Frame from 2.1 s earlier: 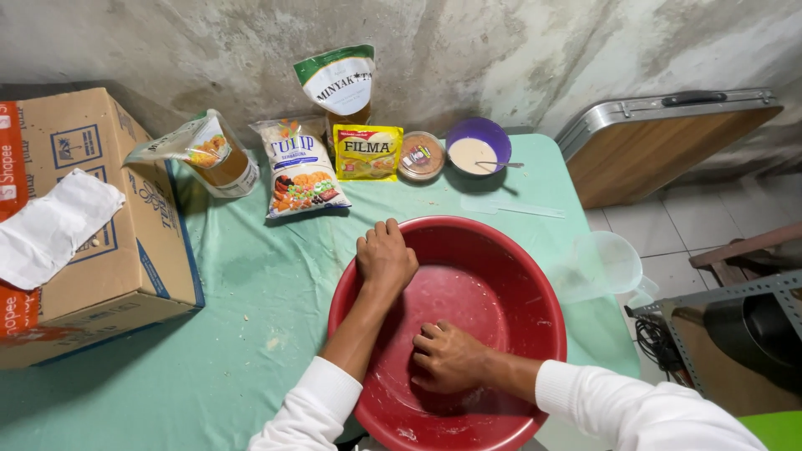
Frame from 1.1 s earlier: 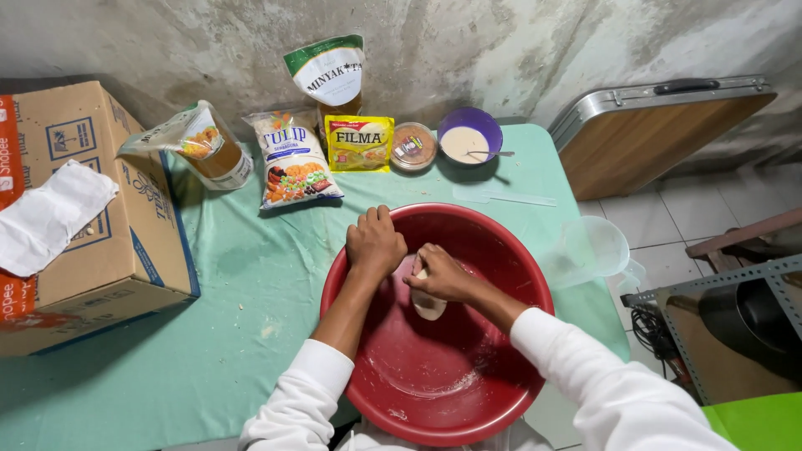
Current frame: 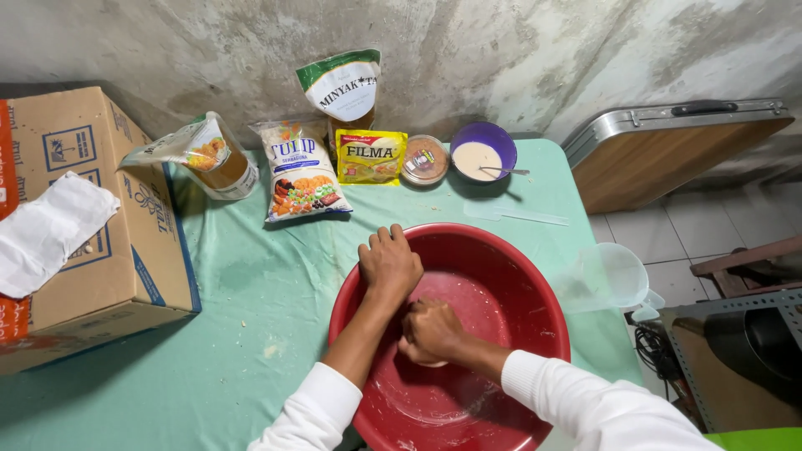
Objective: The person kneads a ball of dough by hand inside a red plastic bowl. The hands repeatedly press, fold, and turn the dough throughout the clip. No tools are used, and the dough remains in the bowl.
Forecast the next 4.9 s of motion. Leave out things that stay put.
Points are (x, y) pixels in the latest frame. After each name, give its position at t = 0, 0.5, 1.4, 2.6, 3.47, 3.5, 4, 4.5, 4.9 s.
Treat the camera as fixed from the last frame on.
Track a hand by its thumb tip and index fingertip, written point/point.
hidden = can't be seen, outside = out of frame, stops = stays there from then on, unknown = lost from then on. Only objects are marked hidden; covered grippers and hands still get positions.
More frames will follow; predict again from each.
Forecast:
ball of pale dough: (429, 347) (452, 353) (439, 324) (425, 308) (425, 339) (423, 337) (431, 292) (426, 349) (418, 328)
right hand: (406, 339)/(414, 336) (437, 365)/(441, 328) (418, 286)/(424, 298) (409, 286)/(414, 290) (423, 350)/(424, 327) (420, 347)/(423, 325) (415, 280)/(425, 280) (403, 364)/(420, 343) (404, 333)/(415, 325)

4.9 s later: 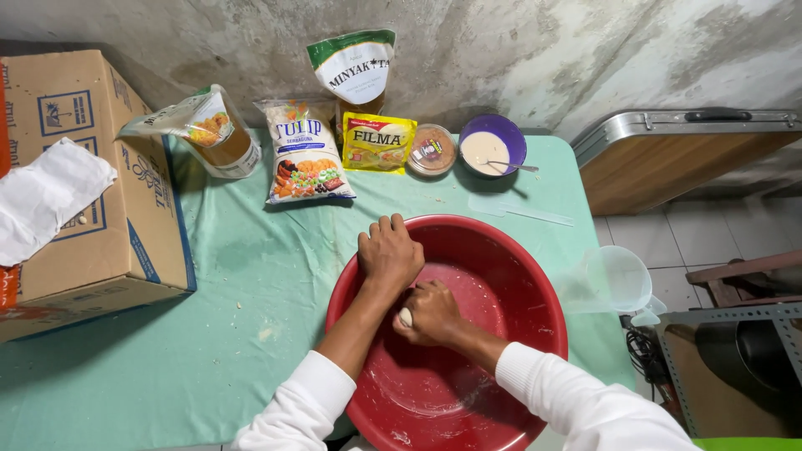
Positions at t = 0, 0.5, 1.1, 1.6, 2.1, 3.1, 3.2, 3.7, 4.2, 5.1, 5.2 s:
ball of pale dough: (415, 319) (448, 297) (447, 289) (418, 297) (413, 287) (428, 291) (420, 291) (425, 301) (438, 298) (448, 327) (450, 326)
left hand: (410, 245)/(398, 227) (477, 319)/(463, 275) (460, 306)/(457, 271) (434, 335)/(428, 299) (420, 298)/(432, 275) (443, 295)/(438, 275) (432, 307)/(431, 276) (447, 307)/(439, 280) (459, 290)/(447, 278) (464, 337)/(455, 325) (465, 334)/(452, 327)
right hand: (401, 324)/(412, 316) (451, 295)/(443, 290) (466, 310)/(466, 304) (467, 314)/(468, 307) (466, 312)/(467, 306) (460, 316)/(469, 314) (461, 317)/(469, 318) (462, 315)/(469, 315) (459, 317)/(466, 308) (479, 309)/(473, 302) (474, 314)/(473, 303)

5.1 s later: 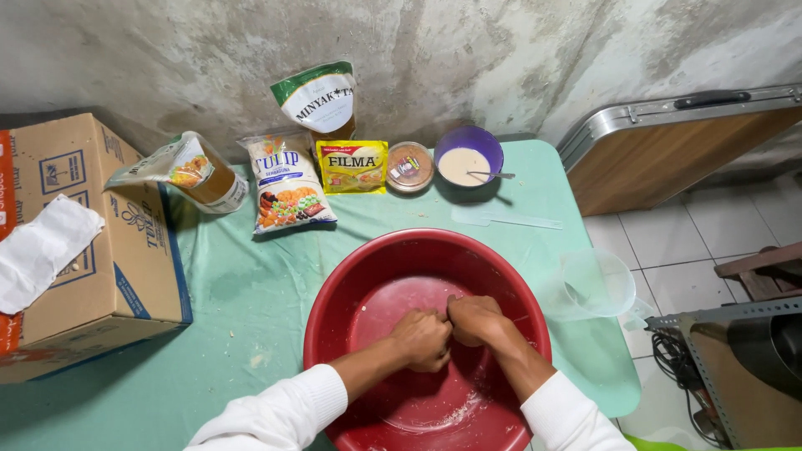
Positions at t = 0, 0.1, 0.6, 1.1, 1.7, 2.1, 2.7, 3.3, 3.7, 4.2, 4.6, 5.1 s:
ball of pale dough: (431, 341) (434, 339) (422, 321) (416, 320) (418, 312) (416, 316) (418, 315) (418, 308) (418, 306) (416, 310) stops
left hand: (447, 350)/(439, 338) (449, 347)/(437, 340) (439, 290)/(430, 290) (439, 334)/(418, 297) (422, 325)/(414, 287) (414, 309)/(412, 285) (422, 307)/(421, 289) (417, 307)/(417, 275) (412, 300)/(416, 277) (418, 320)/(420, 286) (413, 314)/(418, 285) (419, 284)/(416, 290)
right hand: (462, 321)/(457, 313) (457, 326)/(457, 315) (433, 291)/(439, 295) (414, 320)/(418, 305) (418, 316)/(425, 291) (427, 312)/(437, 292) (418, 317)/(425, 308) (458, 254)/(430, 263) (512, 248)/(440, 251) (409, 319)/(424, 298) (419, 305)/(424, 296) (426, 291)/(424, 290)

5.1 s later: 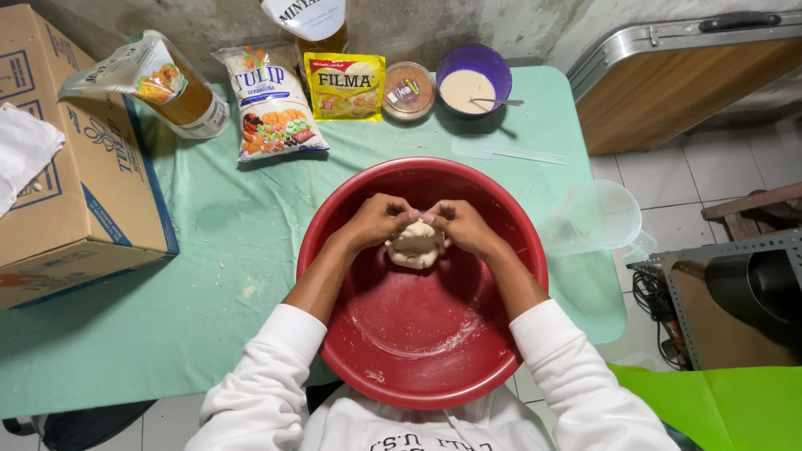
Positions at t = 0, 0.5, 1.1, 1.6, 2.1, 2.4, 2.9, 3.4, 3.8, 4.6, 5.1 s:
ball of pale dough: (416, 242) (418, 255) (411, 258) (410, 250) (410, 237) (410, 230) (409, 250) (408, 241) (410, 234) (411, 222) (414, 213)
left hand: (416, 212)/(413, 218) (413, 286)/(417, 239) (400, 271)/(407, 244) (411, 268)/(405, 227) (406, 251)/(401, 231) (394, 235)/(399, 216) (404, 260)/(404, 232) (397, 250)/(401, 222) (394, 247)/(396, 220) (398, 237)/(401, 207) (435, 256)/(397, 191)
right hand: (424, 219)/(422, 219) (426, 285)/(423, 239) (424, 266)/(421, 236) (402, 269)/(409, 227) (409, 243)/(414, 228) (419, 249)/(417, 220) (410, 270)/(412, 229) (414, 249)/(416, 227) (411, 254)/(413, 221) (415, 229)/(416, 220) (421, 230)/(413, 197)

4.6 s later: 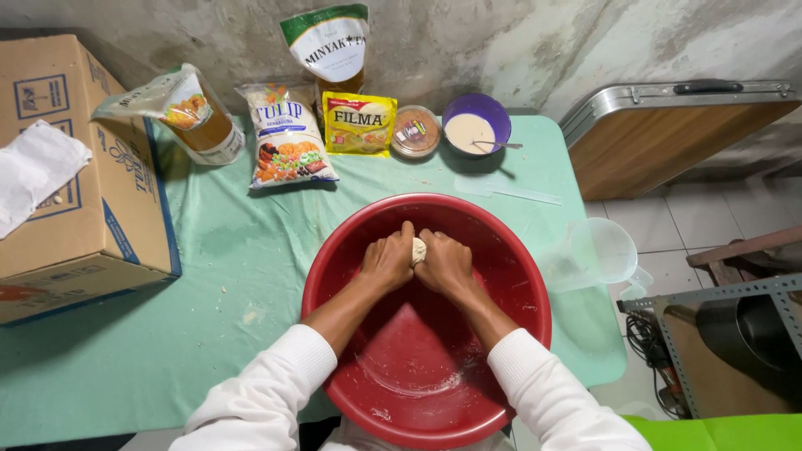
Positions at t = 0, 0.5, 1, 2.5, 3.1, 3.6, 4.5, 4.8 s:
ball of pale dough: (419, 252) (424, 242) (418, 257) (416, 263) (403, 271) (425, 255) (426, 300) (433, 304)
left hand: (406, 267)/(409, 238) (444, 285)/(407, 222) (400, 279)/(412, 235) (405, 269)/(411, 254) (387, 240)/(393, 222) (392, 234)/(387, 216) (399, 248)/(398, 213) (397, 246)/(392, 196)
right hand: (422, 259)/(424, 250) (432, 258)/(423, 227) (439, 279)/(425, 206) (415, 278)/(424, 260) (390, 300)/(396, 243) (389, 250)/(398, 251) (428, 342)/(412, 291) (419, 320)/(404, 279)

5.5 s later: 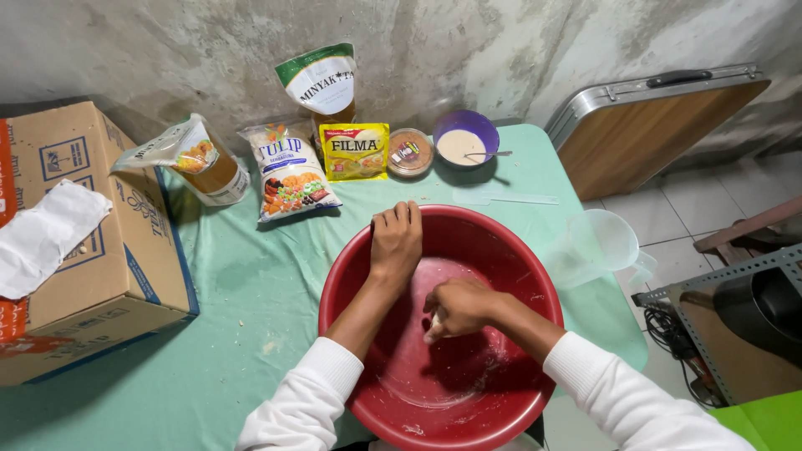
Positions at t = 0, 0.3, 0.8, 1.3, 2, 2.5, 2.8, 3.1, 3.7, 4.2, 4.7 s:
ball of pale dough: (444, 321) (435, 326) (432, 319) (448, 331) (430, 288) (435, 327) (427, 316) (423, 289) (437, 335) (410, 310) (451, 333)
left hand: (413, 221)/(409, 205) (399, 227)/(408, 208) (396, 219)/(406, 210) (396, 230)/(400, 208) (417, 224)/(401, 210) (416, 220)/(402, 210) (417, 216)/(401, 210) (413, 216)/(393, 199) (400, 232)/(398, 200) (397, 245)/(400, 207) (393, 247)/(401, 211)
right hand: (427, 343)/(426, 318) (428, 348)/(431, 330) (391, 325)/(407, 310) (447, 351)/(434, 320) (414, 280)/(433, 275) (429, 351)/(420, 319) (411, 327)/(412, 309) (406, 289)/(414, 280) (429, 346)/(423, 333) (397, 320)/(400, 304) (462, 362)/(434, 325)

